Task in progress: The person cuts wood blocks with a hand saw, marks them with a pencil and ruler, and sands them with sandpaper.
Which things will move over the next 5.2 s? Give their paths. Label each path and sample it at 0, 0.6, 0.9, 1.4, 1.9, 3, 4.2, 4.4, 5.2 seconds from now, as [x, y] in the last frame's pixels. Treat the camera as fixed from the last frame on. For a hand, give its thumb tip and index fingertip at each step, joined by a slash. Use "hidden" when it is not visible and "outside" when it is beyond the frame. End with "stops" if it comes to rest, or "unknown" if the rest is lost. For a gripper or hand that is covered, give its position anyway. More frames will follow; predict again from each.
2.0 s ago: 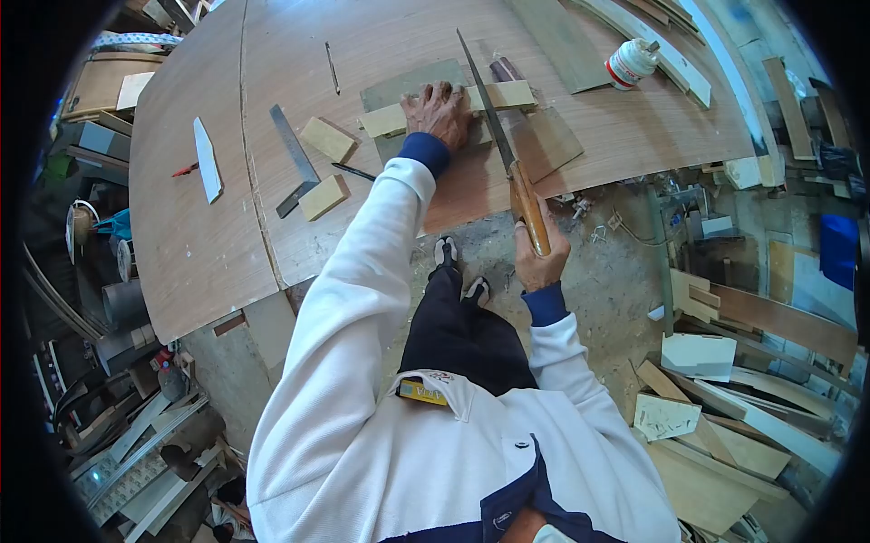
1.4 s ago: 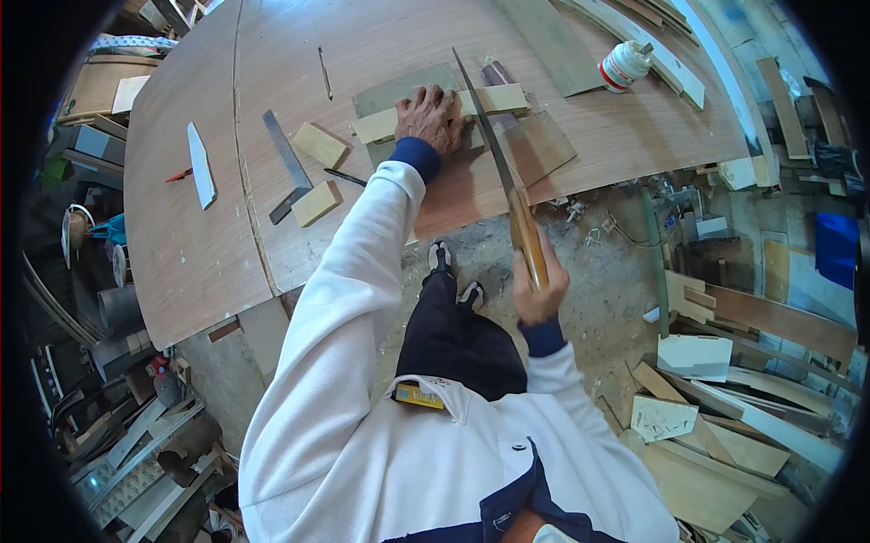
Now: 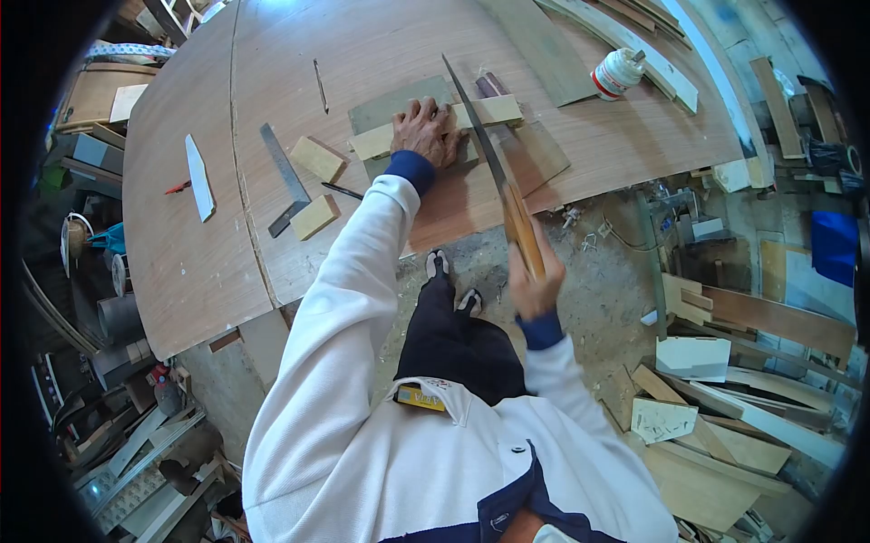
hand saw with wooden handle: [500, 182] [501, 189] [496, 171] [504, 194] [545, 233] [519, 222] [513, 217] [517, 211] [515, 201]
long pale wood strip: [421, 130] [425, 122] [426, 124] [429, 125] [437, 122] [433, 121] [433, 117] [434, 114] [436, 110]
left hand: [459, 133]/[449, 107] [456, 134]/[449, 108] [457, 132]/[448, 106] [458, 132]/[447, 107] [456, 113]/[446, 98] [458, 121]/[447, 94] stops
right hand: [521, 255]/[535, 222] [516, 258]/[529, 224] [514, 241]/[526, 207] [520, 268]/[534, 236] [555, 328]/[571, 298] [535, 302]/[550, 272] [529, 297]/[542, 265] [536, 291]/[550, 258] [534, 282]/[546, 250]

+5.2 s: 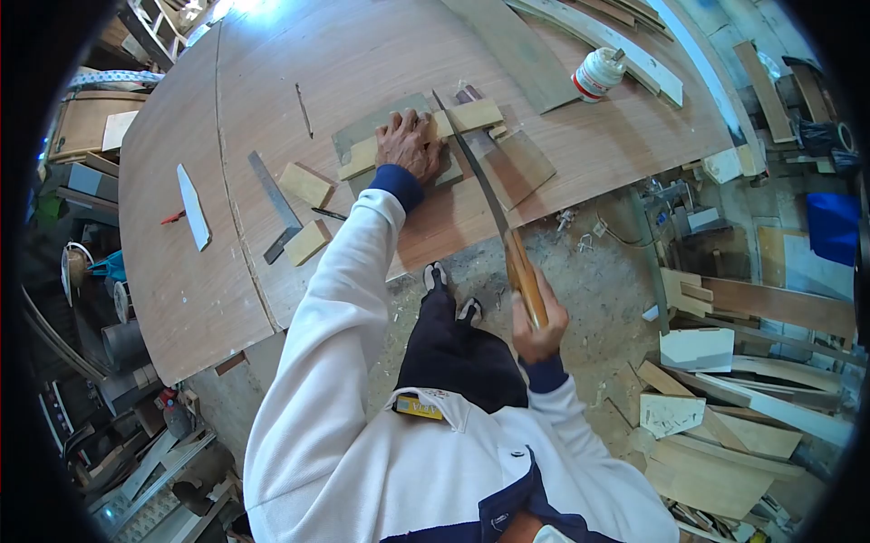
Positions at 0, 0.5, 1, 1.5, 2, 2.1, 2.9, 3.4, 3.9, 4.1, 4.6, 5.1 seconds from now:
hand saw with wooden handle: [499, 217] [496, 229] [484, 196] [491, 210] [495, 214] [488, 199] [527, 147] [524, 133] [524, 126] stops
long pale wood strip: [405, 143] [406, 141] [406, 142] [406, 141] [405, 142] [404, 142] [389, 151] [383, 147] stops
small pale wood block: hidden hidden hidden hidden hidden hidden [471, 121] [482, 101] [417, 115] [406, 129] [376, 196] [297, 239]
left hand: [439, 142]/[430, 116] [435, 142]/[428, 115] [436, 136]/[426, 113] [436, 137]/[426, 112] [440, 141]/[429, 115] [438, 142]/[429, 115] [454, 142]/[428, 102] [482, 123]/[475, 78] [401, 119]/[406, 105] [387, 139]/[396, 129] [384, 206]/[373, 204] [303, 254]/[295, 236]
right hand: [523, 296]/[533, 264] [515, 310]/[527, 279] [504, 267]/[513, 235] [513, 284]/[524, 254] [518, 285]/[527, 254] [512, 270]/[520, 239] [543, 218]/[550, 183] [535, 201]/[543, 162] [465, 154]/[481, 117] [414, 144]/[436, 114] [394, 175]/[388, 160] [339, 238]/[334, 225]

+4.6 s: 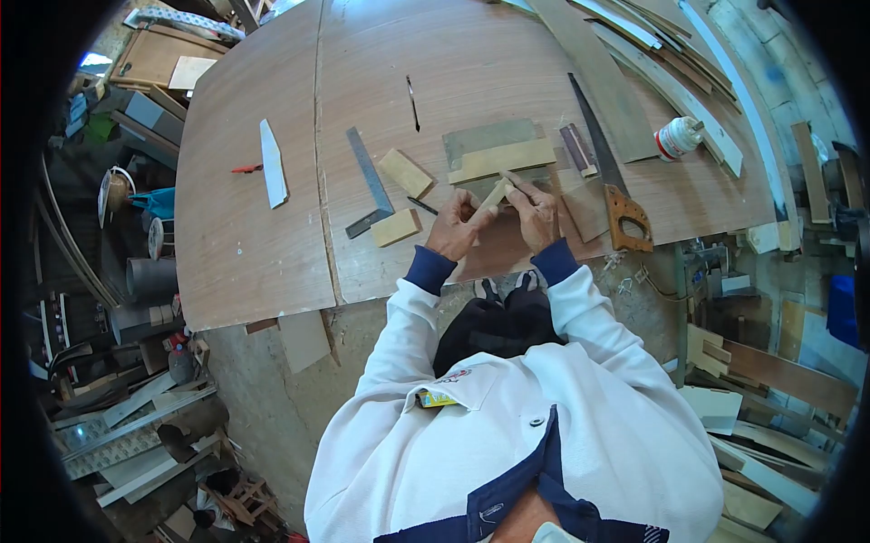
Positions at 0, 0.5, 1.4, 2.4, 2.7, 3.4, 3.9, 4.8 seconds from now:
small pale wood block: [489, 202] [397, 222] [252, 172] [290, 169] [467, 186] [515, 190] stops
red utility knife: [247, 168] [247, 168] [247, 168] [312, 140] [499, 165] [572, 196] [576, 187] [571, 196]
left hand: [494, 213]/[480, 208] [397, 237]/[394, 218] [265, 172]/[253, 184] [309, 165]/[303, 164] [482, 195]/[477, 180] [516, 202]/[509, 175] [560, 219]/[547, 188] [551, 204]/[570, 221]
right hand: [510, 189]/[505, 174] [435, 231]/[433, 218] [457, 206]/[452, 196] [460, 199]/[461, 194] [492, 163]/[478, 166] [576, 196]/[562, 194] [573, 198]/[569, 191] [569, 219]/[573, 211]

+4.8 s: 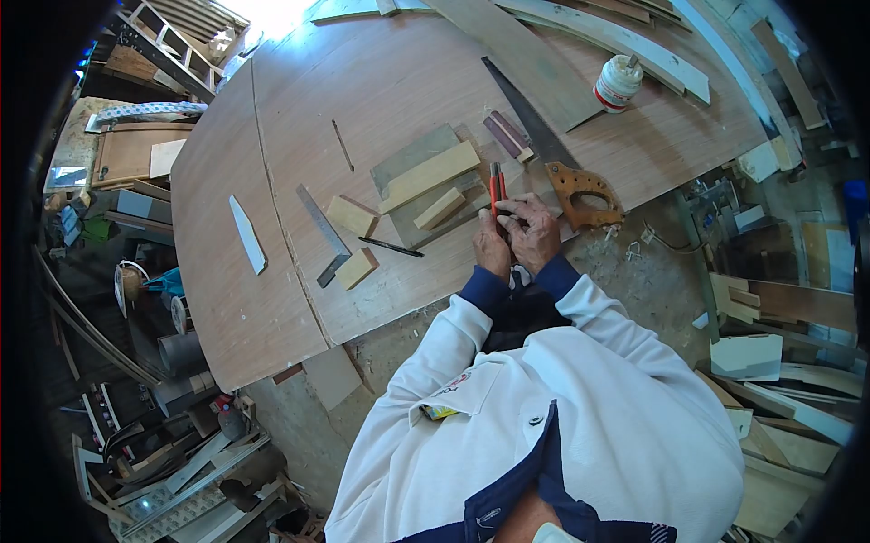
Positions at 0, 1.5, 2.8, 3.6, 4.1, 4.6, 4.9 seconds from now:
red utility knife: [498, 194] [507, 204] [479, 210] [476, 207] stops
left hand: [481, 208]/[512, 217] [498, 221]/[518, 224] [455, 214]/[447, 201] stops
right hand: [501, 219]/[504, 209] [508, 192]/[515, 187] [475, 214]/[486, 220] stops

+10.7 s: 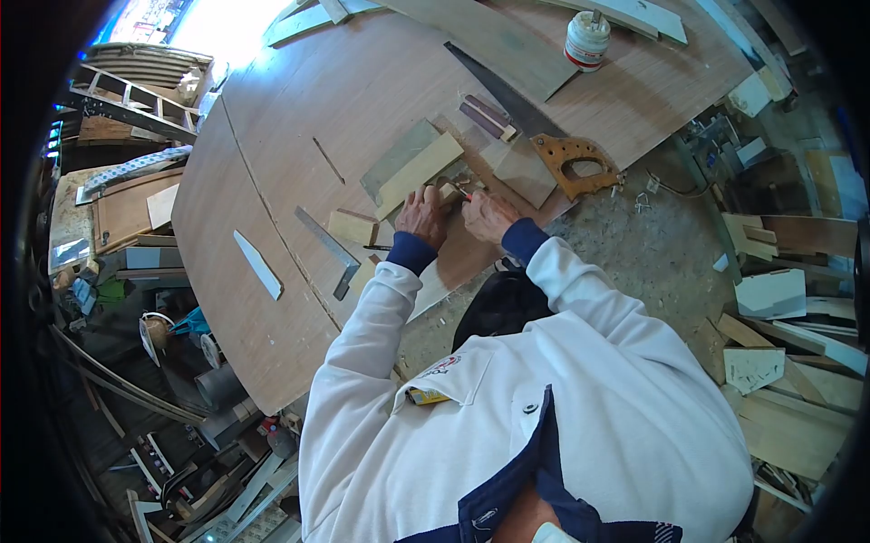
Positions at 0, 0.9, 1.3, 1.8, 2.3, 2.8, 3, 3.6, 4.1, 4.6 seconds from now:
small pale wood block: [446, 194] [455, 200] [451, 193] [450, 192] [450, 193] [451, 192] [451, 192] [451, 191] [435, 193] [433, 207]
red utility knife: [466, 197] [489, 197] [485, 199] [477, 199] [477, 201] [476, 202] [473, 201] [479, 202] [484, 198] [490, 218]
left hand: [445, 208]/[436, 196] [460, 218]/[443, 185] [450, 208]/[442, 189] [453, 206]/[443, 184] [455, 205]/[444, 187] [447, 208]/[444, 188] [447, 208]/[444, 189] [451, 205]/[443, 187] [444, 209]/[431, 185] [423, 196]/[415, 185]
right hand: [464, 213]/[473, 212] [486, 204]/[494, 214] [480, 210]/[485, 211] [471, 205]/[484, 208] [470, 208]/[483, 208] [470, 207]/[483, 210] [470, 203]/[484, 208] [474, 212]/[489, 214] [477, 205]/[488, 213] [462, 217]/[458, 207]

